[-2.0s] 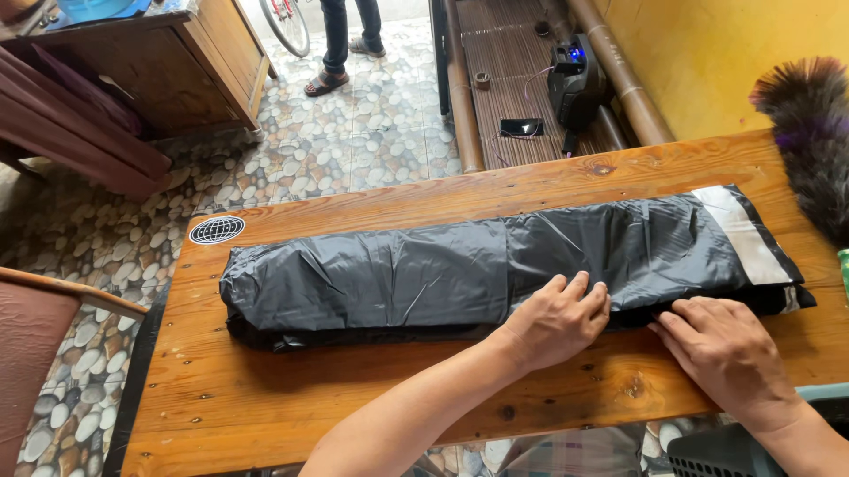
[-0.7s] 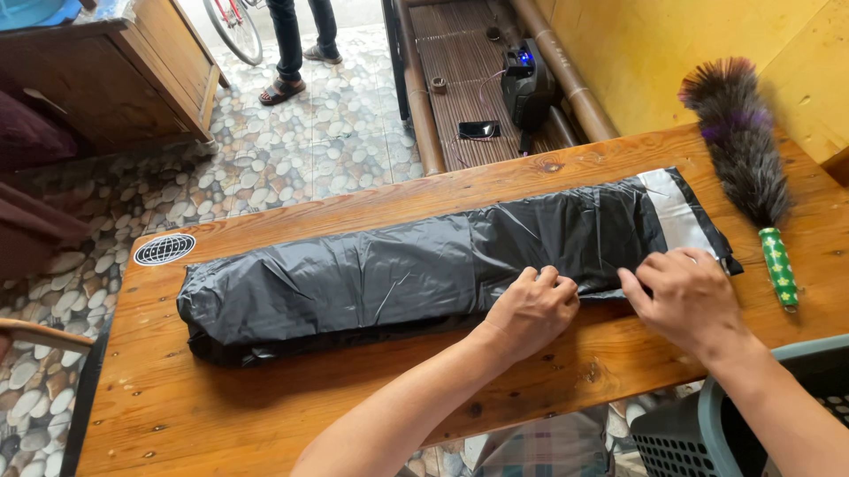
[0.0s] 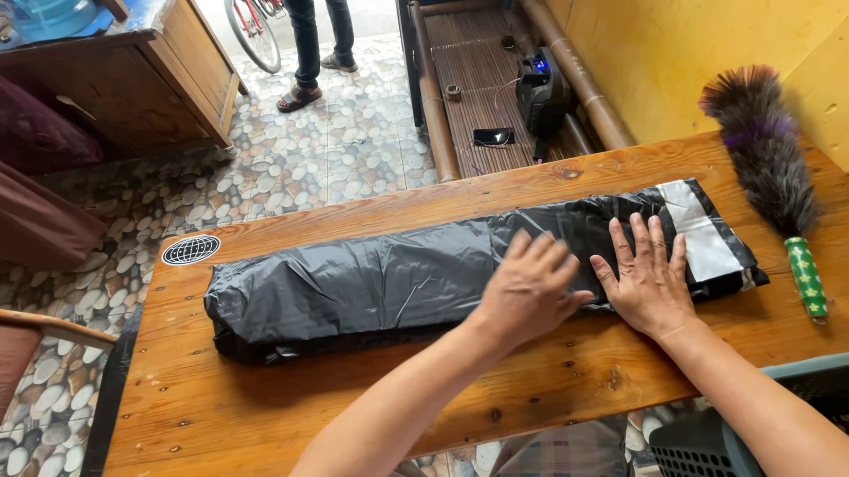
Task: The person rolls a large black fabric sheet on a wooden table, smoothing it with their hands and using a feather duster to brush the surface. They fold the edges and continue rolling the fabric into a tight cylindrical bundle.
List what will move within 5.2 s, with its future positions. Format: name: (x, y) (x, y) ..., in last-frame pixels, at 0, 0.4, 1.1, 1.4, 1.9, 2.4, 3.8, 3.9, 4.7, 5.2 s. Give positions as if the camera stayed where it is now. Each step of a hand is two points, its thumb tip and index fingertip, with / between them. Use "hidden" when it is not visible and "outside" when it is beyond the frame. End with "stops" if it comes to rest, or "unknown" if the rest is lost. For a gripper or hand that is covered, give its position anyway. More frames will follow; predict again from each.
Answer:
left hand: (592, 294)/(575, 263) (553, 304)/(524, 235) (547, 309)/(519, 242) (549, 308)/(519, 241) (429, 298)/(385, 248) (317, 301)/(262, 261) (307, 299)/(266, 270) (307, 295)/(267, 267) (306, 290)/(273, 261) (309, 289)/(277, 260)
right hand: (590, 264)/(613, 224) (597, 267)/(617, 220) (587, 221)/(603, 196) (597, 218)/(619, 194) (599, 221)/(622, 194) (604, 219)/(627, 192) (310, 308)/(322, 265) (310, 308)/(322, 265) (312, 305)/(325, 262) (473, 264)/(494, 226)

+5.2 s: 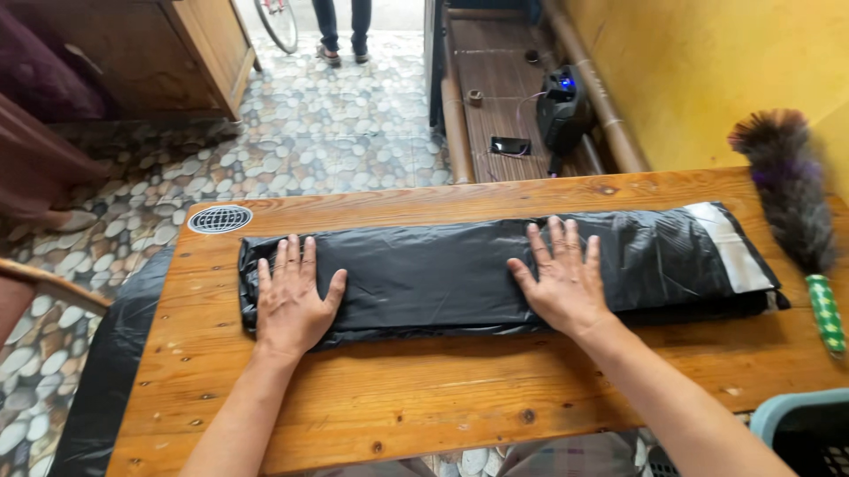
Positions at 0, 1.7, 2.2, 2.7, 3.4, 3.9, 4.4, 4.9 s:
black fabric sheet with silver stripe: (501, 276) (522, 274) (519, 268) (525, 270) stops
feather duster with green handle: (796, 219) (400, 301) hidden hidden hidden hidden hidden hidden
left hand: (344, 273)/(311, 241) (291, 303)/(276, 265) (299, 298)/(279, 263) (304, 305)/(312, 264) (353, 351)/(358, 317) (346, 338)/(359, 324) (344, 332)/(357, 320) (336, 321)/(352, 309)
right hand: (510, 264)/(531, 230) (499, 397)/(479, 341) unknown

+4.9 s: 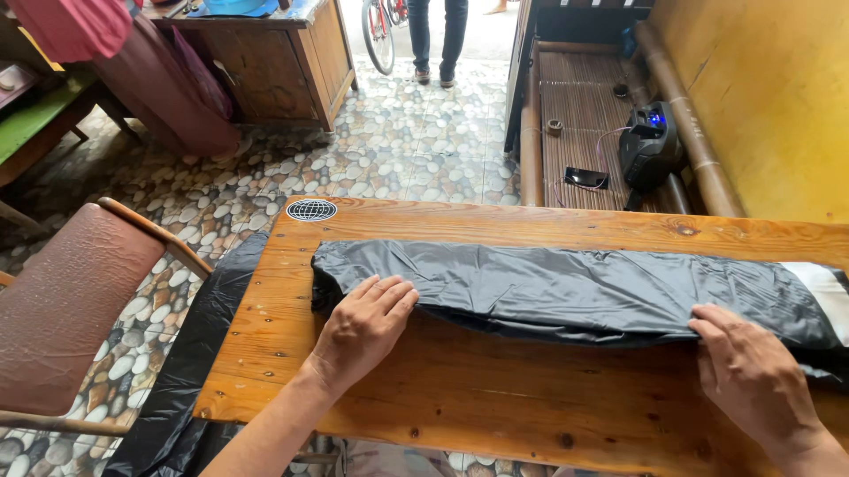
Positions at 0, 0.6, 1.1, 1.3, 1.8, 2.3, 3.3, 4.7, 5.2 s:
black fabric sheet with silver stripe: (584, 294) (572, 293) (569, 300) (561, 299) (557, 297) (550, 302) (569, 296) (573, 296) (576, 294)
left hand: (399, 304)/(414, 295) (398, 260)/(397, 266) (425, 240)/(415, 241) (421, 242)/(413, 243) (410, 236)/(394, 243) (379, 237)/(367, 239) (448, 273)/(423, 241) (372, 269)/(348, 249) (325, 250)/(320, 237)
right hand: (706, 340)/(693, 321) (751, 282)/(744, 267) (664, 257)/(669, 254) (659, 255)/(675, 259) (660, 254)/(681, 264) (690, 242)/(692, 241) (495, 281)/(510, 246) unknown

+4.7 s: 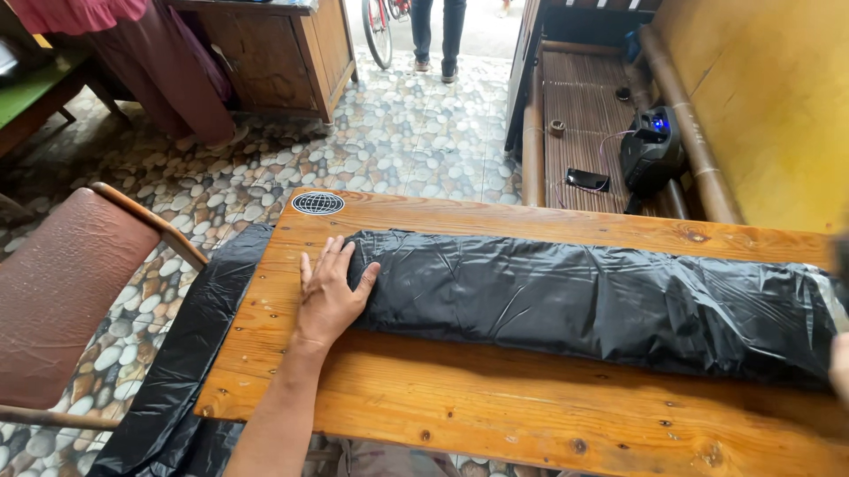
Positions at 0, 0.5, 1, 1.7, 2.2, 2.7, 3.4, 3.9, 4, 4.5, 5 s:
black fabric sheet with silver stripe: (584, 299) (586, 298) (583, 299) (577, 298) (573, 300) (576, 307) (572, 310) (582, 322) (580, 320) (582, 290) (569, 294)
feather duster with green handle: hidden (462, 281) (638, 284) outside stops
left hand: (380, 266)/(354, 245) (333, 245)/(325, 232) (371, 261)/(338, 239) (456, 264)/(434, 224) (493, 253)/(474, 234) (510, 260)/(471, 254) (514, 258)/(487, 257) (500, 277)/(491, 253) (489, 279)/(482, 262) (466, 285)/(477, 286) (519, 354)/(526, 297)

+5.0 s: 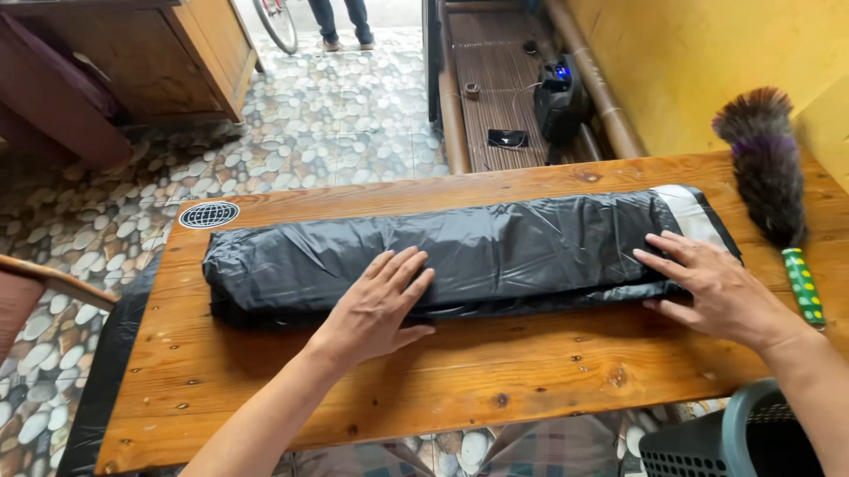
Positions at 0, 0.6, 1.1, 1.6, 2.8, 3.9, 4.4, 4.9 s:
left hand: (435, 328)/(432, 270) (570, 300)/(582, 270) (643, 357)/(631, 304) (610, 298)/(626, 281) (589, 283)/(594, 296) (546, 292)/(567, 279) (572, 301)/(551, 289) (601, 297)/(633, 275)
right hand: (659, 305)/(637, 254) (669, 276)/(642, 233) (667, 258)/(640, 229) (654, 272)/(631, 247) (650, 292)/(645, 263) (658, 277)/(651, 268) stops

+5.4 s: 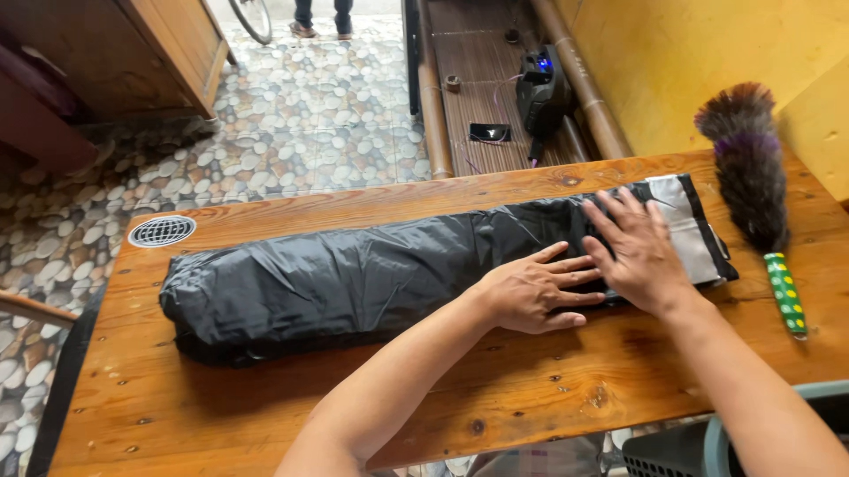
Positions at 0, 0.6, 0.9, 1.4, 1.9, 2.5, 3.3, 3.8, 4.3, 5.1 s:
black fabric sheet with silver stripe: (448, 272) (442, 273) (443, 273) (446, 276) (438, 278) (455, 269) (474, 269) (470, 271) (451, 267) (425, 274)
left hand: (582, 322)/(606, 299) (583, 323)/(607, 298) (584, 326)/(608, 298) (579, 277)/(579, 237) (536, 261)/(518, 215) (532, 263)/(517, 217) (441, 272)/(425, 222) (288, 288)/(249, 246) (291, 285)/(253, 245) (263, 284)/(251, 249)
right hand: (588, 244)/(583, 212) (597, 224)/(603, 197) (620, 209)/(633, 188) (589, 211)/(609, 192) (600, 208)/(627, 195) (534, 209)/(542, 192) (628, 205)/(644, 189) (634, 205)/(649, 190) unknown

